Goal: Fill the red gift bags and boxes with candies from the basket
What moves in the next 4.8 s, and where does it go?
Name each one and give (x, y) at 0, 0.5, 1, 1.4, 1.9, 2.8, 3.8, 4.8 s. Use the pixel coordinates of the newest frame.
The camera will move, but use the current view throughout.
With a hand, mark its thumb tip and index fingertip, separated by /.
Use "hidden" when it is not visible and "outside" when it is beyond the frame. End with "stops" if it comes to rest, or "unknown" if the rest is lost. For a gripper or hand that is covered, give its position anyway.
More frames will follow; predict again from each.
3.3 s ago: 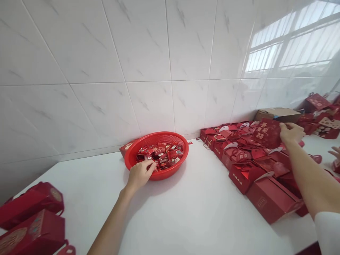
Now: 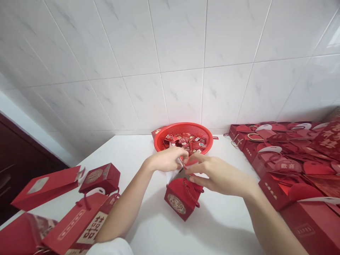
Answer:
dark red gift box with white interior and cord handle: (183, 196) (183, 188) (186, 185) (185, 176) stops
left hand: (177, 165)/(181, 166) (176, 166)/(183, 171) (179, 191)/(184, 170) (178, 165)/(182, 160) (179, 140)/(182, 132) (188, 140)/(188, 142) (181, 131)/(180, 135) unknown
right hand: (192, 177)/(189, 184) (185, 171)/(199, 182) (202, 189)/(196, 176) (191, 154)/(192, 155) (190, 139)/(189, 141) (188, 132)/(191, 135) (192, 127)/(196, 131) (190, 129)/(192, 133)

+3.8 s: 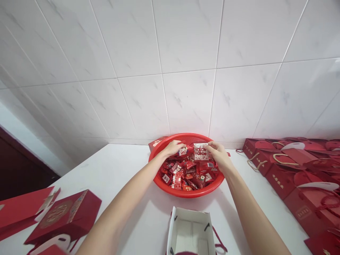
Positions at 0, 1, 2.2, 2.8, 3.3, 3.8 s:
white candy packet with red lettering: (201, 152) (202, 154) (201, 160) (204, 153) (203, 155) (202, 156)
right hand: (202, 144)/(207, 148) (199, 148)/(201, 152) (195, 152)/(202, 157) (202, 145)/(205, 151) (203, 147)/(204, 152) (202, 149)/(205, 154)

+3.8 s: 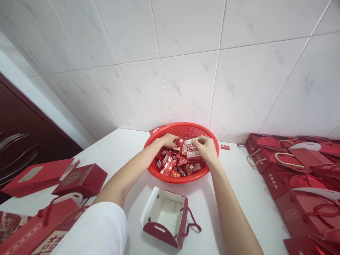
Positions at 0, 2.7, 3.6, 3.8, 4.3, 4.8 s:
white candy packet with red lettering: (192, 147) (192, 148) (192, 146) (193, 145) (199, 141) (197, 142)
pink candy packet with yellow corner: hidden hidden hidden (162, 160) (173, 157) (173, 157)
right hand: (193, 140)/(196, 145) (191, 140)/(196, 144) (192, 139)/(193, 142) (193, 138)/(193, 141) (200, 133)/(200, 135) (198, 134)/(200, 134)

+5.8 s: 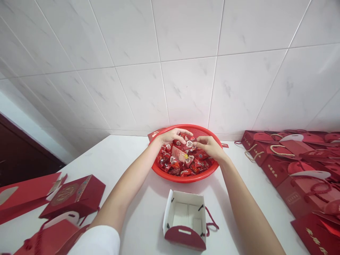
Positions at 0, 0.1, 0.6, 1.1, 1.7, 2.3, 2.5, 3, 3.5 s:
left hand: (186, 144)/(193, 137) (187, 144)/(194, 138) (191, 149)/(190, 147) (192, 135)/(192, 140) (187, 135)/(191, 128) (172, 154)/(180, 149) (175, 158)/(181, 151) (175, 155)/(180, 150) (192, 132)/(191, 137)
right hand: (192, 143)/(196, 147) (192, 143)/(197, 147) (192, 144)/(198, 149) (195, 139)/(200, 144) (195, 141)/(196, 144) (196, 141)/(196, 141) (195, 145)/(193, 143) (194, 157)/(194, 156) (190, 144)/(192, 147)

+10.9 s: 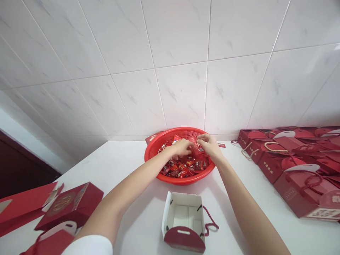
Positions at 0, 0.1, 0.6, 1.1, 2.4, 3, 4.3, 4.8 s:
left hand: (190, 156)/(194, 153) (188, 148)/(190, 148) (190, 156)/(197, 151) (193, 136)/(186, 142) (193, 170)/(193, 163) (193, 151)/(192, 149) (193, 138)/(187, 139) (188, 137)/(188, 137)
right hand: (198, 140)/(196, 139) (197, 140)/(196, 139) (197, 141)/(196, 139) (200, 136)/(202, 133) (201, 137)/(205, 134) (201, 137)/(204, 134) (199, 138)/(201, 136) (199, 139)/(200, 136)

